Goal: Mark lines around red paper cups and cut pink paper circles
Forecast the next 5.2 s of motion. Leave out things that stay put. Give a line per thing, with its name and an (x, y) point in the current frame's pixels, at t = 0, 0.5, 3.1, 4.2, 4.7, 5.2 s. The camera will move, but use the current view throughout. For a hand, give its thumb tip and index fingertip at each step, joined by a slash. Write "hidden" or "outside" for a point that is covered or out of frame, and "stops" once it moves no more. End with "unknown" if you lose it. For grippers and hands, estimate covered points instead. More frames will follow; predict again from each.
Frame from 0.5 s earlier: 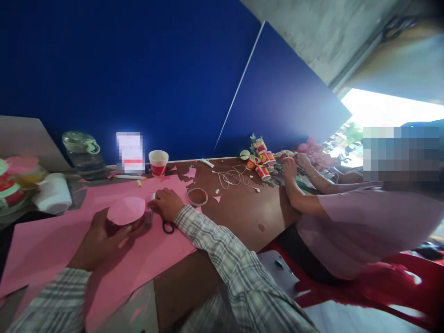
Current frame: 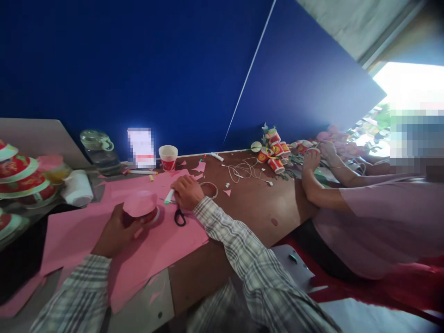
white marker with green end: (170, 195) (156, 221) (166, 216) (159, 217) (156, 221) (157, 221)
right hand: (173, 191)/(171, 188) (154, 225)/(139, 222) (160, 222)/(153, 209) (152, 224)/(147, 208) (147, 231)/(143, 212) (149, 231)/(144, 211)

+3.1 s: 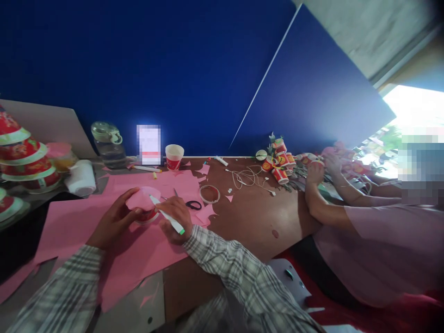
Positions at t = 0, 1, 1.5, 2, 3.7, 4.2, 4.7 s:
white marker with green end: (167, 215) (160, 215) (157, 219) (158, 219) (168, 210) stops
right hand: (161, 220)/(156, 206) (152, 222)/(150, 204) (147, 228)/(145, 208) (149, 228)/(147, 207) (163, 209)/(159, 205) stops

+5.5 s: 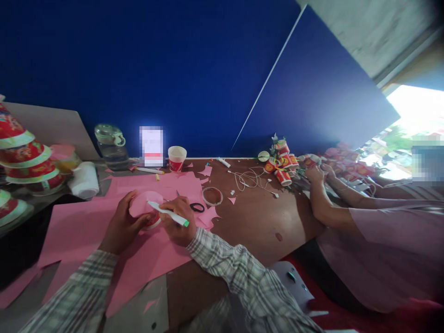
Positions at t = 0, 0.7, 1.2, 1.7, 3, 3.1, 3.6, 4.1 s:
left hand: (147, 215)/(135, 191) (150, 217)/(130, 189) (152, 220)/(125, 189) (156, 223)/(123, 189) (155, 223)/(135, 192) stops

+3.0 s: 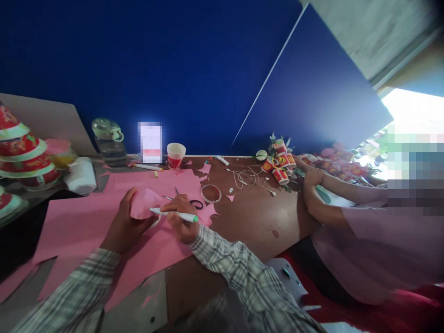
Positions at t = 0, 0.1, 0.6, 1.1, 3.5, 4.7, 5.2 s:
white marker with green end: (176, 215) (175, 212) (173, 213) (169, 216) (167, 205) (176, 214) (178, 211)
left hand: (155, 219)/(134, 188) (155, 218)/(135, 188) (155, 219)/(136, 188) (155, 217)/(138, 189) (149, 215)/(143, 193) (153, 217)/(145, 195) (152, 217)/(146, 196)
right hand: (168, 212)/(160, 211) (169, 211)/(160, 209) (166, 212)/(157, 210) (161, 216)/(154, 212) (159, 209)/(158, 193) (172, 211)/(164, 209) (173, 204)/(165, 210)

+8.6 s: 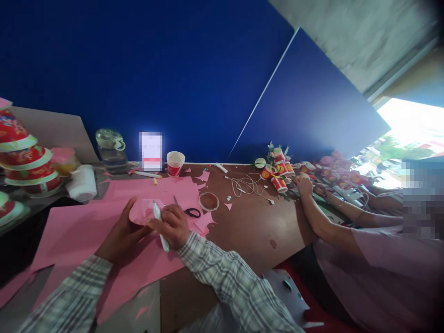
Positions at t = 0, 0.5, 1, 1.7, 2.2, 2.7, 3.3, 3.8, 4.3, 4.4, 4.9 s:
white marker with green end: (160, 227) (162, 226) (173, 218) (171, 224) (168, 225) (168, 225) (173, 221) (174, 220) (174, 222) (172, 222) (169, 222)
right hand: (155, 225)/(146, 220) (157, 224)/(150, 219) (164, 219)/(161, 208) (162, 222)/(158, 218) (158, 223)/(154, 219) (159, 223)/(155, 221) (165, 217)/(160, 215) (167, 217)/(162, 216) (168, 217)/(161, 217) (165, 218)/(158, 218) (163, 218)/(156, 218)

